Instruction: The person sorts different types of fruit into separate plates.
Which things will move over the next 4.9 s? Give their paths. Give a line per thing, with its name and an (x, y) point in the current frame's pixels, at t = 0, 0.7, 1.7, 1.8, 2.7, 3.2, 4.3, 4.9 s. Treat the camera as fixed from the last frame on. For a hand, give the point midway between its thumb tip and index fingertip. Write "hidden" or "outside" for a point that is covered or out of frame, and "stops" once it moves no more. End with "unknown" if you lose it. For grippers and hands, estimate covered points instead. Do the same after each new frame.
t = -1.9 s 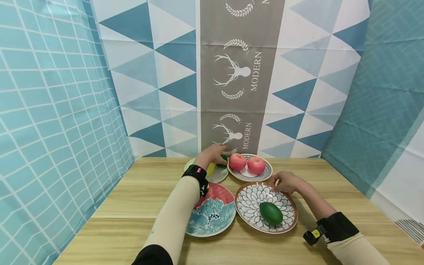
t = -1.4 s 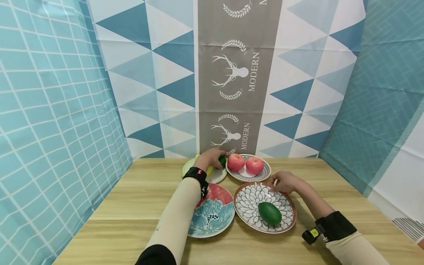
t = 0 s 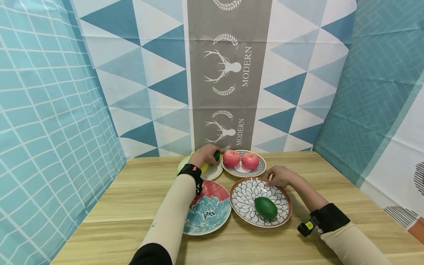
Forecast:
green avocado: (217, 155) (221, 148) (232, 158) (233, 159) (246, 174) (249, 184) (250, 193) (249, 193)
left hand: (215, 159) (219, 152) (234, 162) (235, 163) (247, 180) (250, 192) (250, 203) (254, 199)

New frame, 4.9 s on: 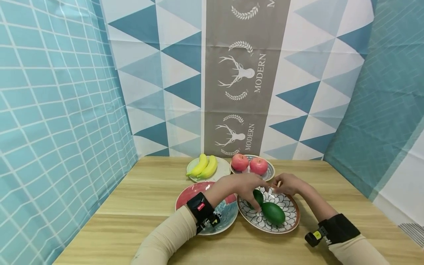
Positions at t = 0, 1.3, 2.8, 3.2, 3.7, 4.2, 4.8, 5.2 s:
left hand: (262, 203) (224, 160) (193, 172) (191, 183) (188, 191) (186, 195) stops

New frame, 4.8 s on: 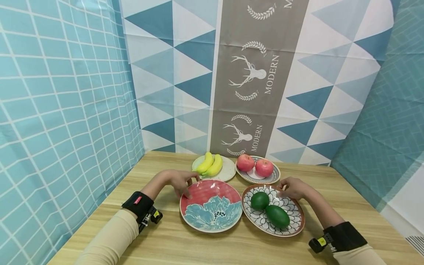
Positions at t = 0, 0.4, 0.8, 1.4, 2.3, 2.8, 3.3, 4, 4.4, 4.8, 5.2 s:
right hand: (277, 197) (276, 197) (277, 196) (265, 163) (222, 146) (217, 157) (213, 165) (214, 167) (216, 166) (218, 161) (218, 163)

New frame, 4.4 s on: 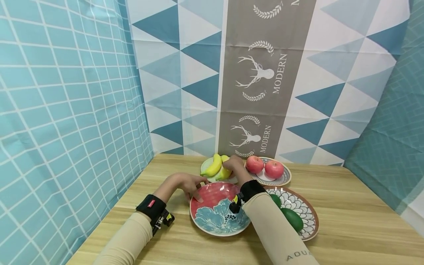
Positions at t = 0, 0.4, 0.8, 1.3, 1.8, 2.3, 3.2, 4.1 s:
yellow banana: (226, 170) (230, 163) (231, 165) (228, 176) (231, 188) (235, 195) stops
right hand: (225, 168) (227, 162) (227, 164) (222, 171) (223, 184) (225, 192) stops

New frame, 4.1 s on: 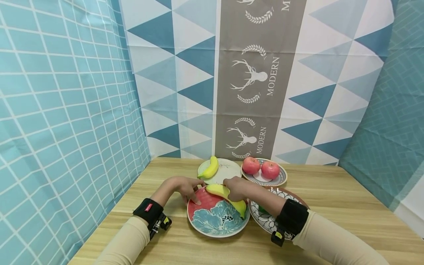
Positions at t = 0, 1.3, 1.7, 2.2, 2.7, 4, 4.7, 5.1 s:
right hand: (223, 196) (214, 161) (211, 164) (214, 165) (212, 165) (211, 171) (222, 169) (218, 170)

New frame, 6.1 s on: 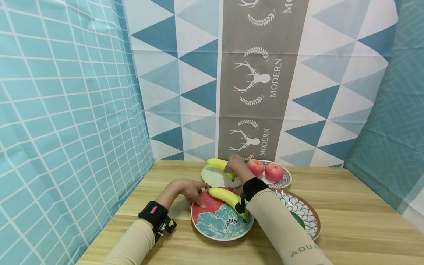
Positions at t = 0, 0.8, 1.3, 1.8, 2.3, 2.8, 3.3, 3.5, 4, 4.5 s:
yellow banana: (224, 166) (222, 159) (220, 167) (219, 182) (217, 195) (216, 207) (216, 211) stops
right hand: (225, 170) (222, 167) (220, 174) (220, 188) (219, 201) (217, 213) (218, 218) stops

